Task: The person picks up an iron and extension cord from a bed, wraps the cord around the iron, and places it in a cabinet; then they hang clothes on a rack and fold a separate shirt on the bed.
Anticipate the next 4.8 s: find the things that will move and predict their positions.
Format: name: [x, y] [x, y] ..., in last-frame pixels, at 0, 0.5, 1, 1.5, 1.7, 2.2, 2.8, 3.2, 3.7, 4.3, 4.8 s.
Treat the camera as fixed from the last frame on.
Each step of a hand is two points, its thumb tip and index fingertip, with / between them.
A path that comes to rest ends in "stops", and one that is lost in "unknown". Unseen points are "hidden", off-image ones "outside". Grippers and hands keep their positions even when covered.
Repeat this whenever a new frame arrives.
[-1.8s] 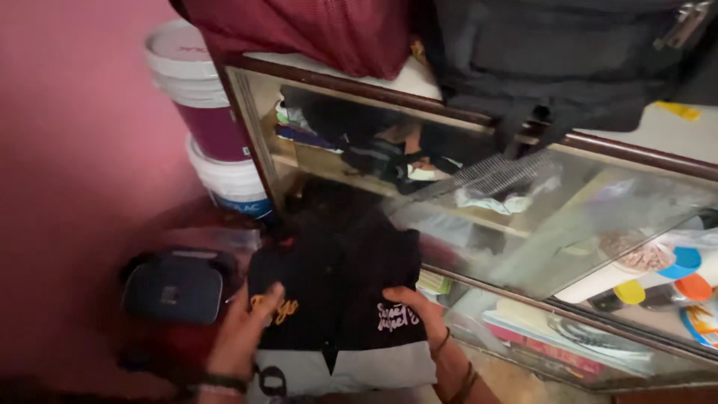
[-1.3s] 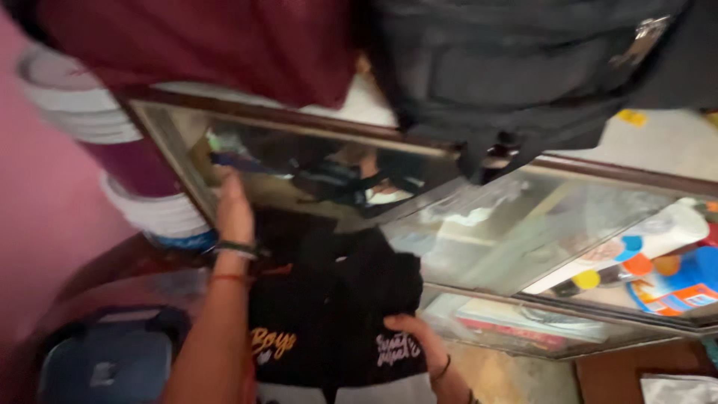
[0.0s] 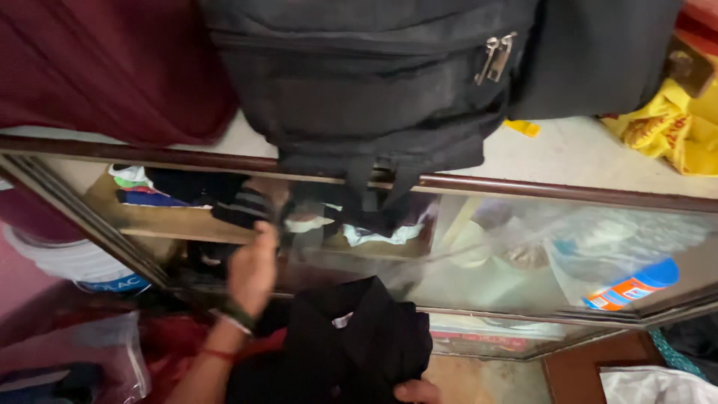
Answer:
folded black and mint shirt: [337, 359] [364, 364] [255, 380] [200, 287] [219, 258] [251, 204] [242, 206] [224, 205] [235, 216] [240, 216] [239, 200]
sliding glass cabinet door: [409, 247] [475, 262] [480, 256] [480, 256] [480, 256] [480, 256] [480, 256] [480, 256] [480, 256] [477, 257] [469, 258]
left hand: [261, 225]/[275, 265] [313, 235]/[328, 242] [161, 383]/[187, 345] [145, 252]/[154, 233] [157, 202]/[168, 189] [205, 146]/[208, 142] [208, 140]/[206, 131] [269, 209]/[264, 169] [291, 237]/[265, 194] [366, 263]/[361, 247] [290, 240]/[275, 178]
right hand: [407, 393]/[400, 363] [437, 383]/[418, 364] [321, 346]/[307, 338] [248, 228]/[239, 220] [283, 201]/[276, 195] [326, 153]/[323, 148] [295, 163]/[307, 153] [276, 221]/[280, 183] [317, 284]/[313, 255] [378, 303]/[380, 271] [377, 291]/[373, 264]

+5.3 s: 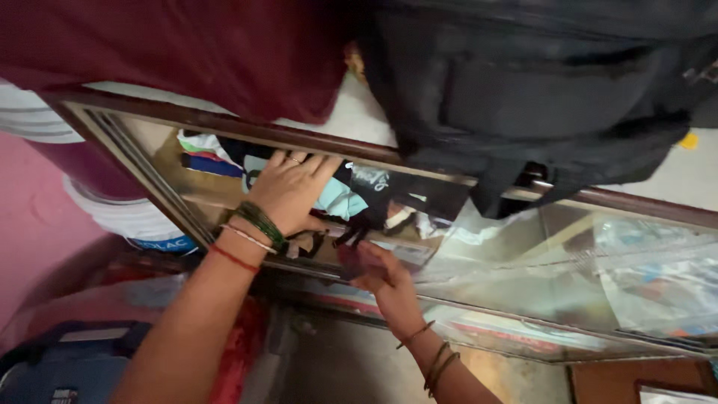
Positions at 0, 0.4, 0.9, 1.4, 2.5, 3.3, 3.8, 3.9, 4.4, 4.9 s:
folded black and mint shirt: [331, 187] [327, 184] [315, 180] [315, 180] hidden hidden hidden hidden hidden hidden
sliding glass cabinet door: [466, 241] [436, 241] [368, 220] [302, 208] [460, 267] hidden hidden hidden hidden hidden
left hand: [326, 228]/[341, 156] [332, 204]/[343, 154] [227, 226]/[177, 185] [149, 222]/[133, 208] outside/[520, 382] outside outside outside outside outside
right hand: [367, 279]/[365, 245] [339, 272]/[335, 241] [292, 267]/[285, 231] [184, 244]/[186, 210] outside outside outside outside outside outside

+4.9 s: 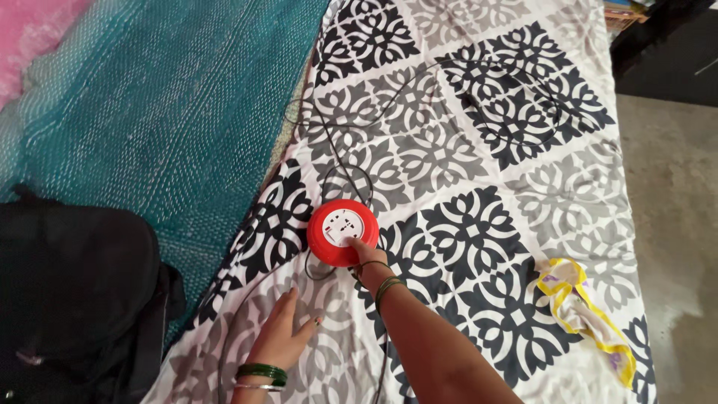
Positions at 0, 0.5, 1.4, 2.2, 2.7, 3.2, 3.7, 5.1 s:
red and white extension cord reel: [343, 231] [331, 298] outside [626, 369] outside outside [617, 340] [528, 344]
left hand: [315, 323]/[292, 290] [268, 292]/[275, 261] [302, 312]/[376, 298] outside/[646, 267] outside/[554, 311] [516, 389]/[563, 375] outside/[690, 275] [559, 386]/[547, 282]
right hand: [350, 236]/[355, 250] [354, 292]/[359, 269] outside [678, 394]/[679, 315] [583, 383]/[601, 349] outside [618, 286]/[550, 276] [567, 301]/[526, 288]

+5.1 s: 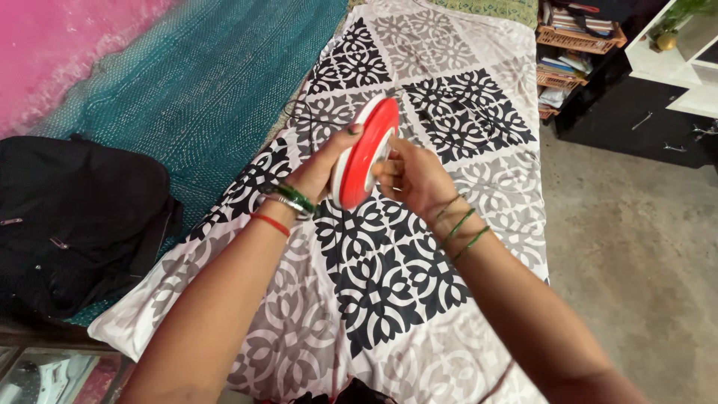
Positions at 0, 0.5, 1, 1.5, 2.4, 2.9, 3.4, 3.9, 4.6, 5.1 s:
red and white extension cord reel: [366, 151] [347, 207] [348, 208] [360, 95] [339, 203] [340, 158] [358, 132] [334, 177] [361, 120] [345, 174]
left hand: [349, 123]/[382, 128] [350, 145]/[378, 179] [365, 146]/[382, 180] [346, 89]/[367, 54] [332, 147]/[369, 173] [298, 110]/[354, 122] [345, 140]/[356, 91] [297, 128]/[346, 144] [329, 90]/[378, 93] [322, 127]/[353, 140]
right hand: [386, 131]/[381, 144] [392, 232]/[367, 233] [377, 222]/[357, 218] [386, 87]/[389, 99] [379, 224]/[347, 225] [348, 191]/[364, 142] [385, 124]/[377, 143] [385, 183]/[374, 175] [349, 157]/[386, 120] [384, 176]/[393, 164]

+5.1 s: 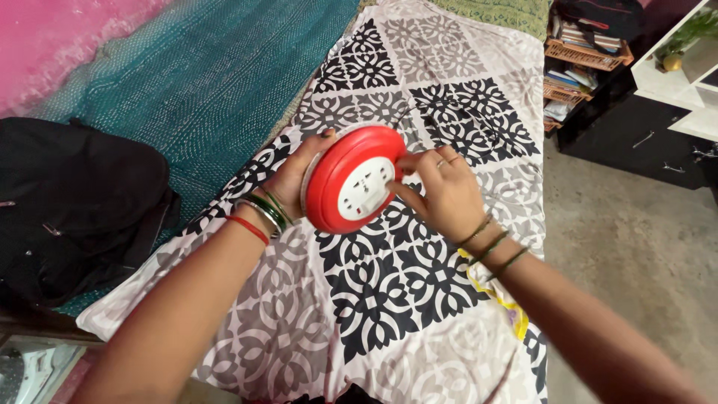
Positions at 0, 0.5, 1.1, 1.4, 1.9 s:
red and white extension cord reel: [353, 178] [357, 212] [392, 171] [361, 194] [356, 189]
left hand: [334, 130]/[364, 145] [370, 154]/[398, 178] [397, 177]/[399, 123] [342, 144]/[381, 165] [347, 126]/[396, 150]
right hand: [393, 184]/[403, 171] [388, 234]/[377, 225] [402, 170]/[394, 185] [404, 210]/[403, 198] [377, 223]/[382, 191]

